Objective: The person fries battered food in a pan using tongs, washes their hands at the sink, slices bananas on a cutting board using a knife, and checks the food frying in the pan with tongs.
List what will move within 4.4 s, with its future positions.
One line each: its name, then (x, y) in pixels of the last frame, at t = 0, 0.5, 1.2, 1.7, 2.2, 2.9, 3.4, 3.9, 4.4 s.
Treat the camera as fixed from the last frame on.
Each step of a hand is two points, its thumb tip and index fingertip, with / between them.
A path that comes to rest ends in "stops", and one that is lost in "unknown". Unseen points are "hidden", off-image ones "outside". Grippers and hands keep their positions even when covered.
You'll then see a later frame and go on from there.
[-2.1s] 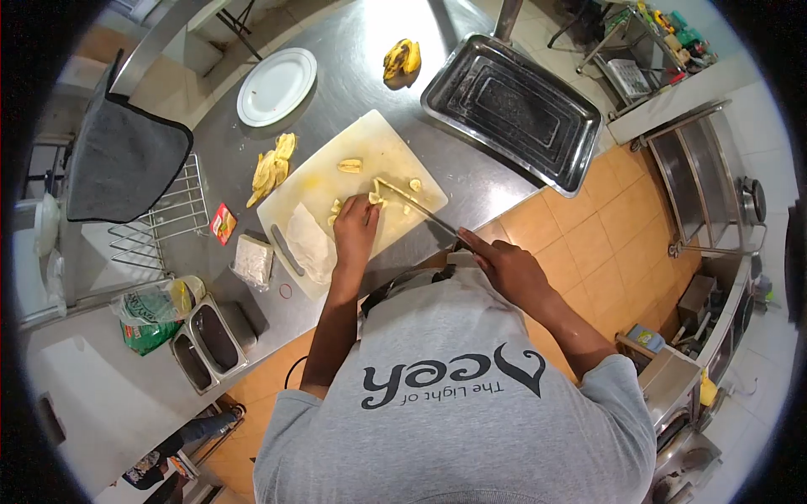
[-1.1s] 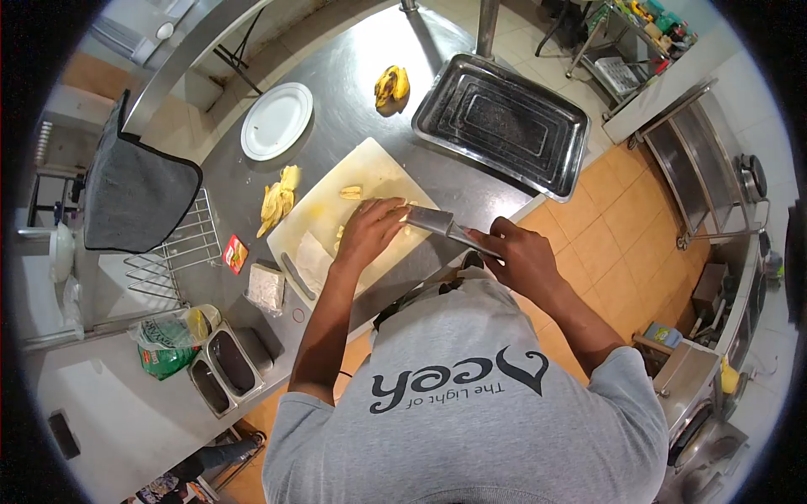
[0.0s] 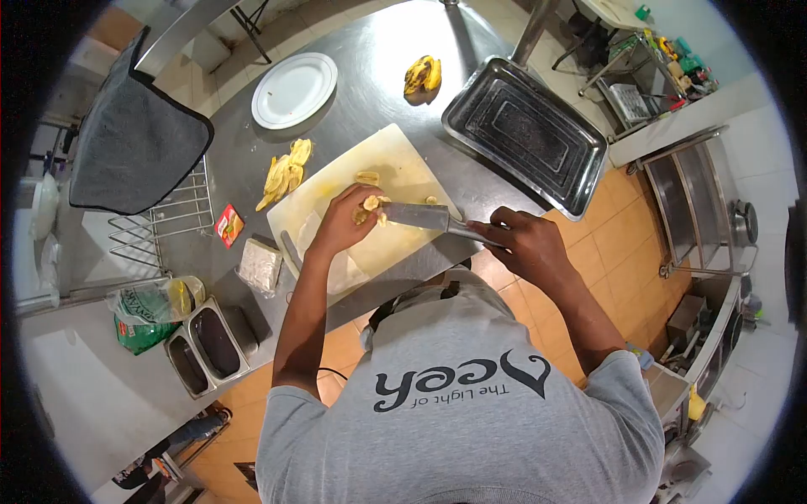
large steel kitchen knife: (441, 220) (433, 214) (445, 233) (469, 227) (462, 254) (450, 258) (443, 264) (438, 266) (435, 261)
left hand: (376, 210)/(381, 193) (360, 199)/(361, 184) (372, 221)/(376, 208) (365, 215)/(364, 201) (402, 223)/(398, 210) stops
right hand: (493, 246)/(474, 226) (488, 241)/(467, 222) (492, 266)/(475, 242) (512, 276)/(508, 245) (504, 302)/(499, 275) (485, 311)/(479, 280) (468, 321)/(468, 287) (463, 327)/(462, 294) (456, 313)/(456, 282)

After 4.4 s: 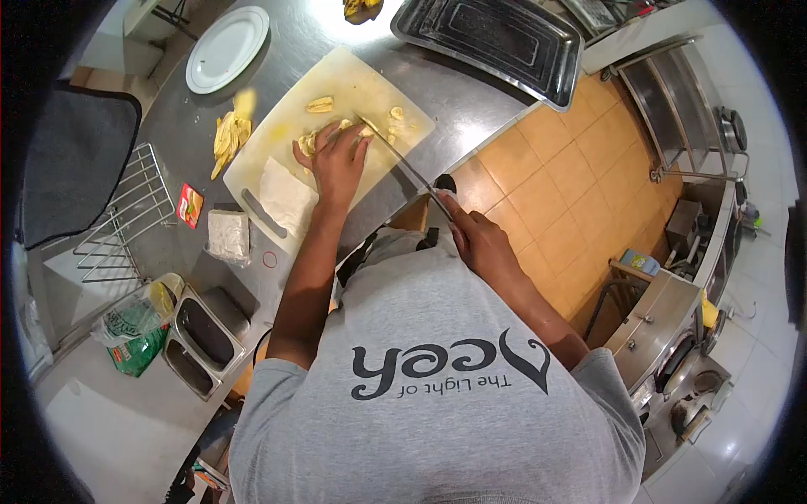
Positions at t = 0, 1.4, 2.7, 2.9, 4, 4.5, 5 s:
right hand: (451, 228)/(443, 192) (451, 227)/(444, 189) (454, 218)/(447, 185) (467, 217)/(460, 186) (454, 216)/(446, 182) (458, 222)/(449, 188) (463, 219)/(452, 184)

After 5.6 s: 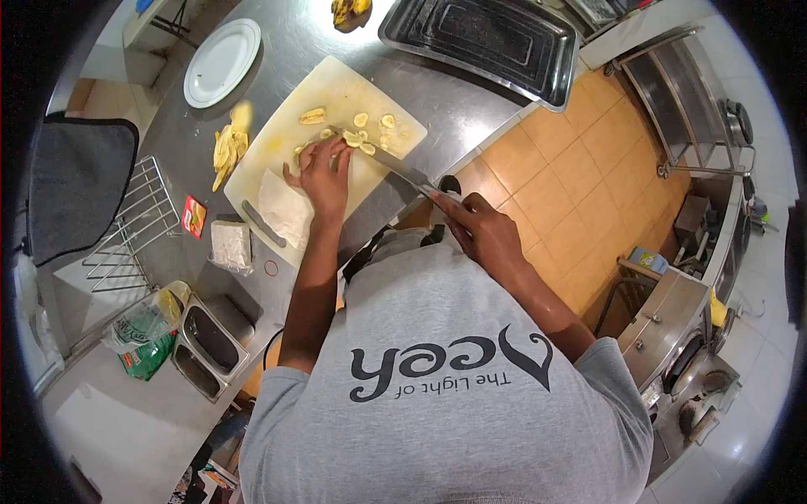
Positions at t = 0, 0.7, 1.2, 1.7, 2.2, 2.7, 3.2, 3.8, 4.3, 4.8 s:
large steel kitchen knife: (411, 176) (436, 146) (449, 99) (451, 106) (454, 117) (445, 99) (547, 140) hidden hidden hidden
red-handled metal tongs: hidden hidden hidden hidden hidden hidden (609, 436) (609, 436) (609, 436) (624, 442)
left hand: (348, 152)/(338, 137) (364, 160)/(374, 143) (340, 155)/(344, 139) (328, 145)/(319, 134) (350, 130)/(352, 120) (331, 134)/(323, 125) (312, 124)/(268, 122) (676, 255)/(676, 248) (688, 317)/(686, 313) (690, 327)/(690, 325)
right hand: (452, 222)/(436, 192) (486, 183)/(458, 159) (511, 134)/(489, 111) (512, 147)/(491, 120) (511, 156)/(493, 130) (481, 143)/(467, 113) (553, 201)/(560, 172) (662, 349)/(664, 346) (605, 440)/(605, 448) (611, 450)/(611, 453)

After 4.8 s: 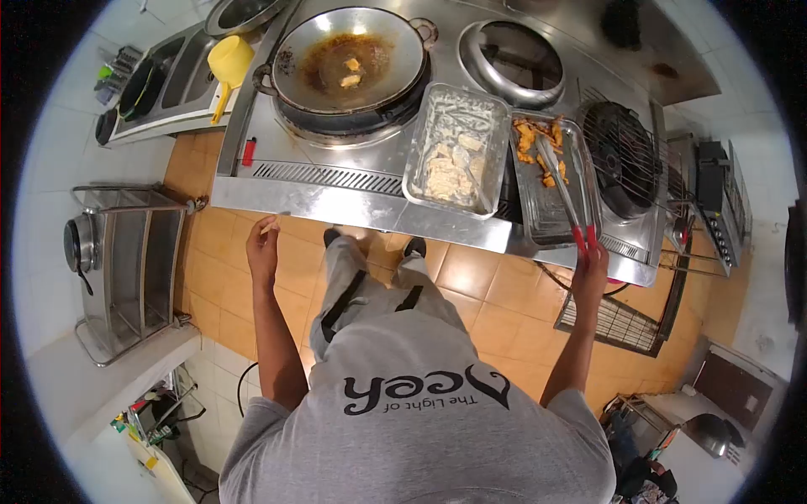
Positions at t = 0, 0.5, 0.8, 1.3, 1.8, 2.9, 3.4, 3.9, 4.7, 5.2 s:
red-handled metal tongs: (565, 197) (397, 80) (373, 70) (374, 74) (368, 58) (358, 47) (344, 36) (356, 48) (367, 40) (366, 76)
golden battered fried piece: (352, 63) (352, 63) (352, 63) (341, 62) (334, 47) (308, 44) (295, 36) (310, 49) (321, 54) hidden
left hand: (274, 227)/(273, 217) (231, 184)/(233, 178) (219, 181)/(222, 176) (226, 158)/(230, 151) (219, 158)/(224, 153) (220, 155)/(224, 152) (216, 162)/(222, 160) (219, 163)/(225, 161) stops
right hand: (582, 249)/(590, 238) (441, 94)/(450, 118) (401, 77)/(414, 99) (399, 78)/(409, 102) (388, 63)/(387, 85) (374, 57)/(384, 78) (360, 49)/(368, 71) (372, 60)/(381, 82) (389, 65)/(406, 81) (381, 110)/(387, 82)

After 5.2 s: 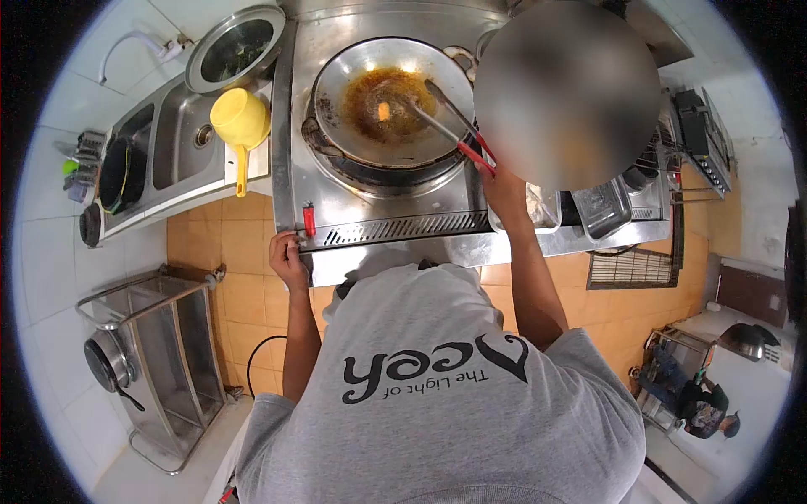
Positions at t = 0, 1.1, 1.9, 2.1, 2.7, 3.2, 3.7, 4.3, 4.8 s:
red-handled metal tongs: (455, 127) (467, 113) (466, 138) (459, 141) (459, 142) (458, 142) (455, 147) stops
golden battered fried piece: hidden (411, 116) (405, 136) stops
left hand: (291, 240)/(297, 238) (325, 260)/(327, 254) (336, 253)/(339, 250) stops
right hand: (481, 163)/(487, 137) (514, 121)/(505, 105) (517, 145)/(507, 129) (515, 147)/(504, 131) (515, 147)/(505, 133) (517, 146)/(507, 135) stops

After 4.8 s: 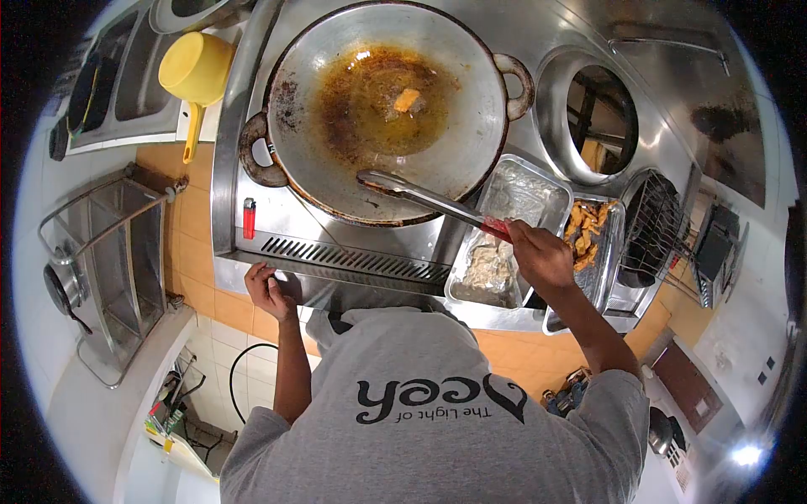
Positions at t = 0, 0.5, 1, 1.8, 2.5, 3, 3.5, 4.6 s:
red-handled metal tongs: (439, 203) (448, 172) (416, 203) (454, 182) (505, 361) (441, 275) (450, 252) (439, 390)
golden battered fried piece: (373, 183) (371, 137) hidden hidden (391, 137) stops
golden battered fried piece: (406, 100) (406, 100) (406, 100) (390, 131) (375, 208) (362, 286) (376, 169) (370, 383)
right hand: (519, 246)/(511, 221) (523, 231)/(521, 205) (485, 253)/(479, 231) (524, 255)/(499, 252) (569, 355)/(524, 347) (545, 338)/(509, 330) (510, 327)/(491, 321) (507, 449)/(483, 426)

